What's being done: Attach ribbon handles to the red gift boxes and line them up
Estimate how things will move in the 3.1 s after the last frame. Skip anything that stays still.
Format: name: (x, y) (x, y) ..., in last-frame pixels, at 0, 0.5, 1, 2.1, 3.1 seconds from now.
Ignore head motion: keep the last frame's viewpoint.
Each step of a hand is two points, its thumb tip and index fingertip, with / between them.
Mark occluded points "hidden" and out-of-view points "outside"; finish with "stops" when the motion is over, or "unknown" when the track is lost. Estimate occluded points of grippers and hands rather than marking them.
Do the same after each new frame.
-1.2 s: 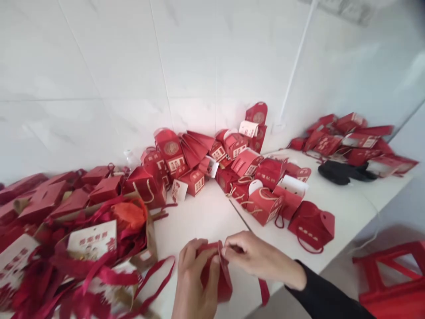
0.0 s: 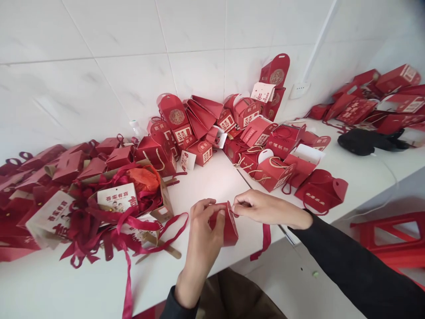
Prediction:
small red gift box: (224, 224) (227, 224) (222, 227) (222, 226) (206, 223)
red satin ribbon: (266, 234) (262, 237) (248, 245) (242, 250) hidden
left hand: (219, 211)/(227, 207) (216, 208)/(221, 210) (207, 223)/(194, 210) (190, 210)/(192, 211) (182, 297)/(172, 294)
right hand: (231, 208)/(242, 218) (227, 202)/(230, 207) (214, 214)/(217, 221) (211, 218)/(207, 211) (278, 286)/(281, 292)

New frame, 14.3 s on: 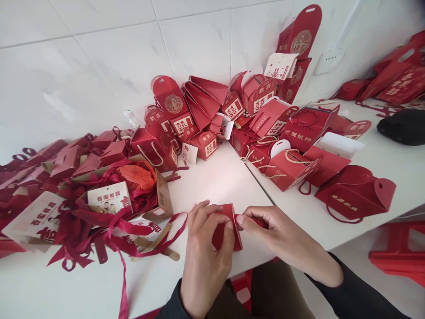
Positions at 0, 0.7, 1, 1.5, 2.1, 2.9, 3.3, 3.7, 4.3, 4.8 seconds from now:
small red gift box: (226, 229) (215, 232) (215, 233) (214, 233) (217, 231) (223, 230) (225, 229) (228, 231) (243, 233) (246, 239)
red satin ribbon: (256, 222) (224, 221) (220, 221) (211, 219) (183, 228) (192, 221) (223, 220) (226, 220) (235, 217) (231, 206)
left hand: (226, 222)/(233, 225) (195, 231)/(186, 217) (190, 232)/(183, 219) (190, 225)/(194, 225) (148, 237)/(153, 236) (185, 224)/(190, 224) (182, 223)/(192, 220) (188, 219)/(197, 216) (229, 223)/(237, 231) (242, 213)/(239, 240)
right hand: (237, 215)/(251, 239) (213, 218)/(212, 227) (212, 219)/(211, 229) (206, 220)/(205, 230) (221, 229)/(214, 220) (227, 233)/(220, 203) (252, 233)/(248, 234) (272, 213)/(272, 221) (284, 204)/(275, 209) (235, 213)/(221, 201)

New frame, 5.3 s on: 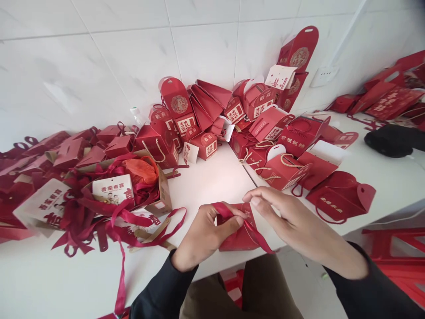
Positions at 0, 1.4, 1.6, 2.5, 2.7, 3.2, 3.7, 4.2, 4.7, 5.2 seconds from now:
small red gift box: (238, 229) (241, 228) (241, 227) (238, 227) (239, 227) (240, 229) (246, 236) (244, 232) (245, 235) (244, 236)
red satin ribbon: (240, 220) (229, 214) (230, 215) (227, 222) (232, 218) (232, 220) (237, 205) (242, 210) (243, 216) (239, 213)
left hand: (242, 214)/(249, 218) (234, 214)/(238, 213) (233, 220)/(236, 218) (218, 224)/(220, 210) (227, 222)/(230, 215) (211, 217)/(221, 216) (241, 217)/(243, 238) (240, 208)/(244, 215) (246, 225)/(251, 219) (247, 216)/(248, 219)
right hand: (252, 200)/(245, 208) (252, 201)/(256, 212) (265, 187)/(270, 207) (255, 202)/(256, 216) (257, 199)/(256, 207) (255, 202)/(256, 216) (248, 214)/(232, 210) (259, 209)/(251, 202) (256, 215)/(247, 215) (248, 213)/(241, 211)

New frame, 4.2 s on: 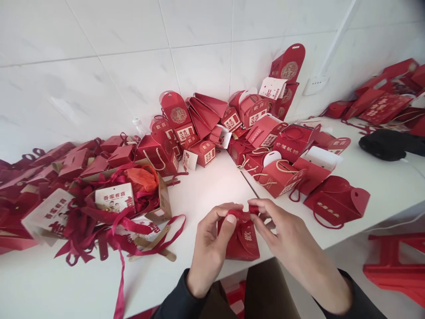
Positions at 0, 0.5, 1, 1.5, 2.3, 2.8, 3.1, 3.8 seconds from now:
left hand: (234, 213)/(239, 220) (242, 231)/(246, 225) (242, 222)/(244, 224) (239, 222)/(236, 223) (237, 217)/(241, 214) (235, 215)/(244, 217) (240, 221)/(236, 223) (229, 227)/(237, 218)
right hand: (254, 214)/(246, 207) (250, 221)/(241, 220) (243, 219)/(237, 217) (238, 213)/(238, 222) (243, 215)/(243, 219) (245, 214)/(244, 219) (244, 228)/(243, 230) (241, 225)/(231, 212)

